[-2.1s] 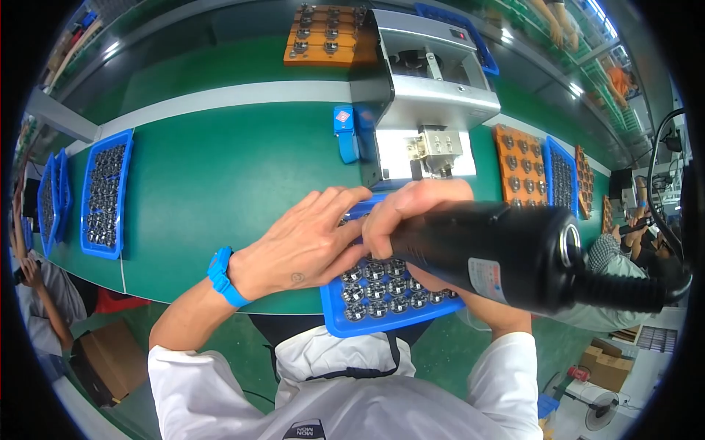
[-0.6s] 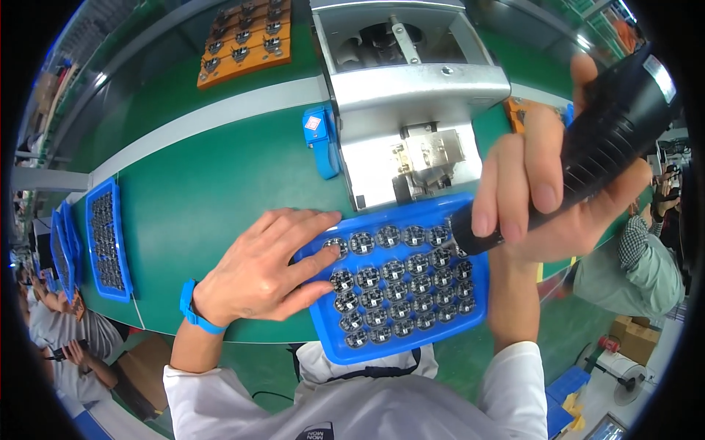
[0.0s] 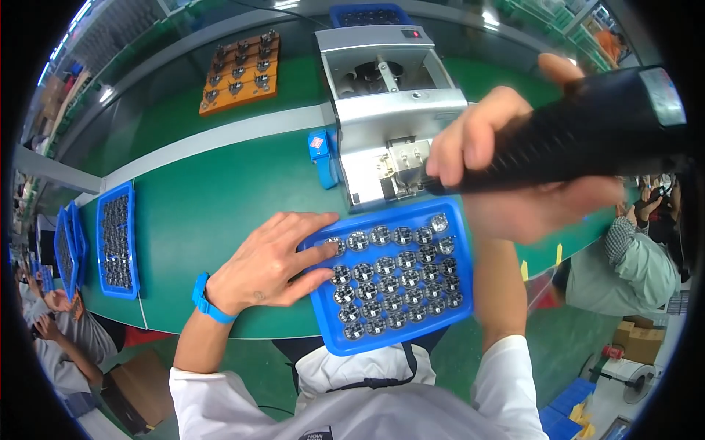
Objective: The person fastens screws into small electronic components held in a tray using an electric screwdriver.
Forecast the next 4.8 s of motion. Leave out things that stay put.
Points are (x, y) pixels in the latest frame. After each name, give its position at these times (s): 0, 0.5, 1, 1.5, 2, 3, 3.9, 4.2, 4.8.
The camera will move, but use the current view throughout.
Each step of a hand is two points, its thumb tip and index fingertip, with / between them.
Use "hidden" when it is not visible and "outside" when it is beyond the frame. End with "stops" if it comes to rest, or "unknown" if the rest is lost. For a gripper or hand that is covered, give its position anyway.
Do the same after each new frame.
black electric screwdriver: (556, 141) (555, 124) (473, 152) (414, 169) (404, 181) (554, 142) (401, 176) (396, 200) (387, 218)
left hand: (326, 274)/(330, 249) (329, 279)/(330, 249) (333, 282)/(332, 250) (339, 285)/(333, 254) (337, 287)/(332, 251) (339, 286)/(334, 248) (335, 288)/(334, 254) stops
right hand: (634, 215)/(545, 41) (582, 196)/(478, 54) (511, 216)/(381, 108) (418, 246)/(337, 142) (417, 255)/(324, 152) (590, 206)/(500, 60) (420, 253)/(317, 163) (392, 269)/(307, 174) (411, 276)/(324, 146)

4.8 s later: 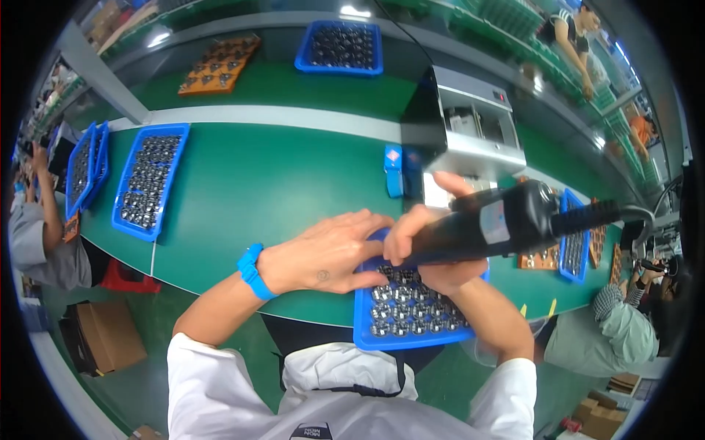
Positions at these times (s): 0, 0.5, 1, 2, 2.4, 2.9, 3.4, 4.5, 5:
black electric screwdriver: (476, 228) (565, 211) (586, 200) (579, 212) (589, 213) (590, 192) (542, 200) (497, 209) (577, 210)
left hand: (377, 283)/(387, 253) (380, 286)/(387, 253) (370, 238)/(373, 224) (377, 296)/(380, 270) (378, 292)/(381, 268) (379, 292)/(381, 268) (380, 291)/(379, 267) (381, 292)/(379, 268) (382, 296)/(381, 268)
right hand: (488, 270)/(433, 163) (601, 251)/(569, 145) (625, 230)/(602, 140) (626, 254)/(596, 146) (610, 260)/(579, 147) (597, 240)/(550, 133) (576, 233)/(496, 146) (514, 250)/(429, 154) (611, 265)/(593, 152)

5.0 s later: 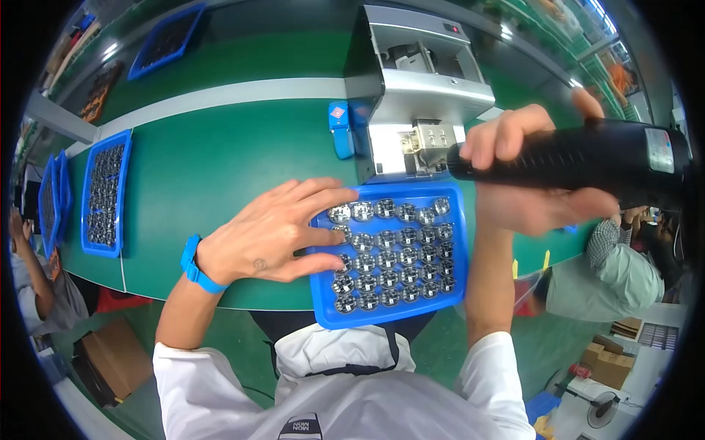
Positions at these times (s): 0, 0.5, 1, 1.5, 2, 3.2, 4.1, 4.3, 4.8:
black electric screwdriver: (567, 156) (530, 155) (452, 183) (438, 201) (519, 171) (550, 147) (578, 150) (588, 189) (587, 188)
right hand: (616, 232)/(582, 80) (584, 213)/(479, 80) (482, 239)/(350, 138) (438, 244)/(333, 139) (573, 229)/(461, 65) (566, 209)/(502, 68) (599, 223)/(531, 70) (608, 255)/(571, 91) (603, 262)/(565, 95)

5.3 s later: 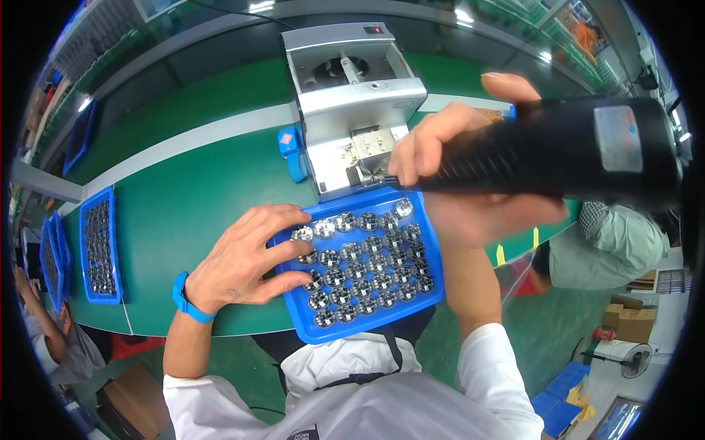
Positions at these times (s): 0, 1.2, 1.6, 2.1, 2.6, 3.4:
black electric screwdriver: (529, 152) (423, 178) (413, 181) (408, 188) (507, 121) (453, 137)
right hand: (562, 205)/(455, 65) (446, 217)/(316, 170) (423, 227)/(320, 167) (427, 233)/(317, 147) (570, 173)/(467, 33) (520, 182)/(387, 81)

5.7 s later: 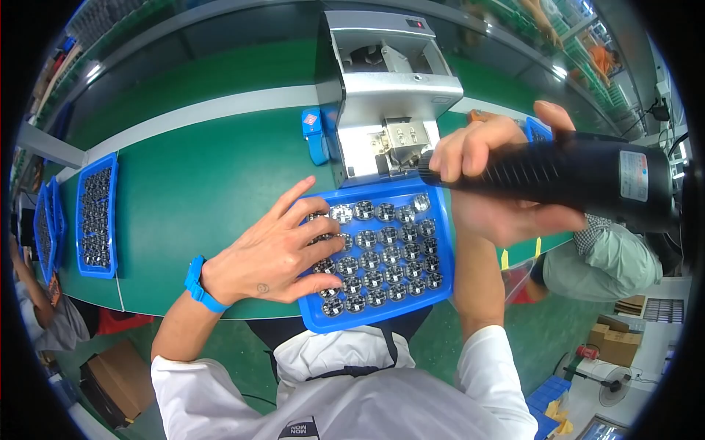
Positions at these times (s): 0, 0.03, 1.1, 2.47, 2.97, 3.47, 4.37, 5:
black electric screwdriver: (545, 174) (545, 173) (570, 133) (555, 139) (526, 179) (453, 180) (439, 191) (469, 194)
right hand: (586, 243)/(555, 92) (586, 242)/(555, 92) (619, 188)/(562, 50) (585, 198)/(506, 63) (591, 213)/(502, 93) (492, 224)/(356, 148) (456, 205)/(336, 164) (539, 237)/(412, 137)

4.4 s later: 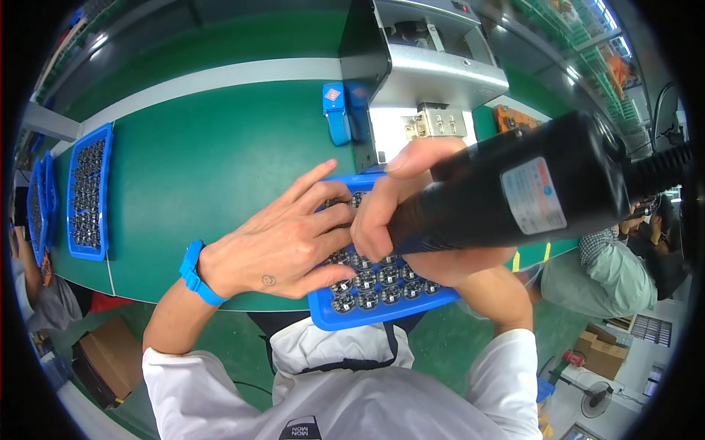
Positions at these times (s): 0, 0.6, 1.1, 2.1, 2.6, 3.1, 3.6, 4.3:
black electric screwdriver: (501, 196) (523, 202) (529, 200) (524, 202) (503, 236) (480, 292) (561, 148) (522, 133)
left hand: (347, 278)/(349, 239) (353, 259)/(349, 242) (351, 255)/(350, 241) (350, 268)/(352, 238) (346, 269)/(352, 240) (342, 264)/(347, 240) (324, 217)/(332, 194) outside/(463, 434)
right hand: (522, 216)/(375, 148) (578, 253)/(473, 129) (583, 252)/(493, 128) (555, 263)/(429, 139) (400, 313)/(388, 196) (371, 281)/(361, 203) (618, 176)/(575, 69) (569, 110)/(548, 77)

